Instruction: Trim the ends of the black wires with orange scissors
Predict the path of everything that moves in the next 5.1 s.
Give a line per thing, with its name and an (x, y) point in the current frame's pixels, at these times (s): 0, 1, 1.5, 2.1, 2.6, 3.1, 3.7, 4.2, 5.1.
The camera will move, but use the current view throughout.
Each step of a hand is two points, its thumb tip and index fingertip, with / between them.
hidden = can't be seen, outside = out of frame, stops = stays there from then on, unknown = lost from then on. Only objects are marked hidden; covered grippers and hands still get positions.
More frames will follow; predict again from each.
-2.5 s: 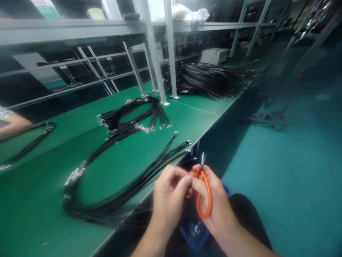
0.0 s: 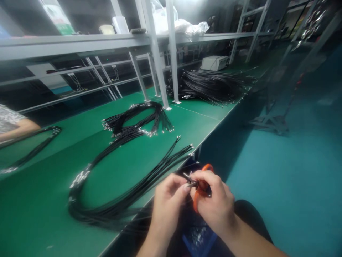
orange scissors: (201, 187) (205, 209) (208, 209) (207, 211) (209, 210) (214, 190) (224, 202) (218, 200) (217, 187)
black wire: (190, 183) (187, 179) (188, 179) (188, 180) (190, 179) (197, 183) (191, 178) (192, 181) hidden
left hand: (189, 183)/(188, 187) (190, 182)/(188, 183) (190, 183)/(188, 183) (189, 183)/(188, 183) (188, 181)/(189, 183) (195, 186)/(198, 190) (191, 183)/(188, 187) (193, 185)/(188, 189) (173, 178)/(176, 176)
right hand: (196, 184)/(193, 176) (181, 200)/(189, 196) (188, 201)/(194, 199) (185, 206)/(192, 200) (194, 210)/(197, 201) (197, 178)/(205, 170) (208, 209)/(202, 193) (204, 206)/(198, 198) (204, 183)/(204, 177)

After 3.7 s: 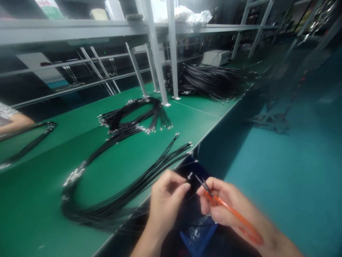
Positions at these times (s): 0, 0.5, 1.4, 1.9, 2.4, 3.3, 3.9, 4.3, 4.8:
orange scissors: (223, 206) (217, 204) (215, 189) (230, 190) (236, 185) (216, 186) (210, 192) (210, 191) (210, 188)
black wire: hidden hidden (177, 166) (205, 179) (203, 184) (196, 183) (192, 184) (192, 182) (188, 180)
left hand: (188, 184)/(185, 189) (190, 187)/(185, 190) (170, 177)/(173, 175) (199, 181)/(204, 182) (201, 187)/(198, 193) (197, 186)/(197, 194) (191, 180)/(191, 187) (191, 179)/(188, 185) (184, 177)/(186, 175)
right hand: (206, 214)/(200, 195) (202, 211)/(195, 201) (202, 184)/(202, 177) (210, 180)/(216, 168) (217, 174)/(225, 166) (202, 177)/(206, 169) (195, 180)/(200, 173) (195, 180)/(201, 173) (197, 179)/(200, 172)

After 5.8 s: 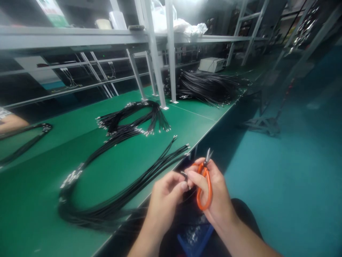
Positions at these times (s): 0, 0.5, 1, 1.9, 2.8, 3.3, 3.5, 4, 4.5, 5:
orange scissors: (205, 181) (199, 189) (199, 189) (203, 206) (204, 210) (204, 208) (204, 210) (211, 191) (204, 196) (218, 205)
black wire: (185, 178) (185, 177) (186, 179) (184, 176) (186, 178) (187, 179) (186, 178) (190, 181) (192, 182) (183, 178)
left hand: (188, 182)/(187, 188) (188, 182)/(186, 189) (185, 181)/(184, 188) (186, 180)/(187, 182) (186, 180)/(186, 181) (187, 182)/(187, 185) (185, 180)/(187, 182) (190, 184)/(192, 188) (190, 186)/(193, 190) (183, 181)/(183, 183)
right hand: (188, 170)/(197, 165) (189, 179)/(194, 170) (195, 182)/(193, 177) (181, 195)/(185, 196) (185, 207)/(188, 201) (183, 201)/(188, 198) (187, 206)/(192, 200) (190, 177)/(199, 171) (197, 185)/(197, 178) (206, 216)/(194, 200)

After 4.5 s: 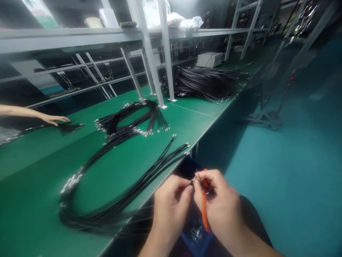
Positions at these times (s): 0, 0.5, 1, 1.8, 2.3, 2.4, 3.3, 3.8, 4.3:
orange scissors: (205, 197) (219, 207) (213, 200) (228, 200) (222, 189) (227, 190) (222, 188) (217, 185) (214, 188)
black wire: (192, 183) (182, 179) (185, 183) (201, 193) hidden hidden hidden hidden hidden
black wire: hidden hidden hidden hidden (158, 176) (158, 176) (200, 184) (196, 182) (192, 182)
left hand: (190, 187)/(193, 191) (182, 182)/(183, 184) (184, 186)/(184, 189) (194, 193)/(197, 194) (152, 182)/(154, 183) (151, 181)/(153, 182) (198, 186)/(198, 191) (197, 183)/(197, 189) (192, 185)/(194, 189)
right hand: (197, 186)/(197, 179) (206, 220)/(194, 202) (203, 200)/(192, 199) (209, 203)/(203, 191) (202, 181)/(203, 172) (208, 180)/(208, 171) (205, 175)/(213, 165) (199, 175)/(206, 166) (197, 178)/(202, 171)

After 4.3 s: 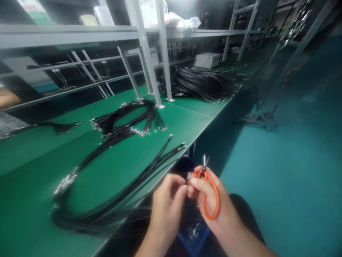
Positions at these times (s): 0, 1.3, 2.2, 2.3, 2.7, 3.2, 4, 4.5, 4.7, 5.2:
orange scissors: (207, 187) (202, 190) (201, 186) (199, 187) (196, 191) (194, 191) (195, 188) (195, 210) (195, 210) (196, 208)
black wire: (187, 181) (182, 179) (180, 183) (179, 182) (178, 180) (181, 176) (174, 180) (173, 176) (174, 177) (177, 177)
left hand: (186, 185)/(188, 188) (180, 180)/(178, 182) (182, 186)/(178, 192) (180, 185)/(178, 191) (181, 185)/(178, 191) (172, 182)/(178, 174) (173, 181)/(173, 186) (172, 181)/(173, 180) (173, 181)/(174, 182) (178, 181)/(179, 183)
right hand: (191, 178)/(196, 171) (185, 180)/(190, 173) (183, 173)/(191, 167) (182, 174)/(192, 169) (184, 179)/(189, 171) (186, 183)/(186, 177) (189, 182)/(190, 175) (175, 207)/(176, 199) (174, 202)/(175, 199) (174, 200)/(178, 196)

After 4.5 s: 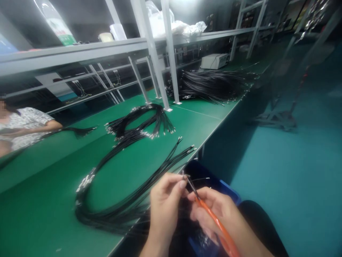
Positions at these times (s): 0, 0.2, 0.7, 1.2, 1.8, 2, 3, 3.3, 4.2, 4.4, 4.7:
orange scissors: (209, 213) (210, 212) (210, 210) (216, 216) (214, 213) (213, 211) (224, 196) (228, 204) (244, 190) (252, 183) (244, 184)
black wire: (185, 178) (186, 178) (189, 179) (189, 178) (191, 179) (192, 180) (199, 180) (195, 179) (220, 214) hidden hidden
left hand: (184, 182)/(185, 181) (185, 182)/(186, 183) (190, 183)/(191, 184) (189, 181)/(190, 181) (190, 184)/(192, 186) (190, 183)/(192, 186) (197, 183)/(196, 189) (197, 183)/(191, 186) (215, 213)/(216, 213) (192, 191)/(195, 192) (200, 177)/(201, 181)
right hand: (189, 208)/(189, 201) (189, 203)/(188, 201) (188, 201)/(190, 198) (193, 213)/(197, 207) (190, 204)/(195, 202) (192, 204)/(195, 203) (204, 186)/(209, 173) (218, 215)/(204, 204) (224, 185)/(222, 177) (233, 176)/(228, 168) (223, 178)/(223, 169)

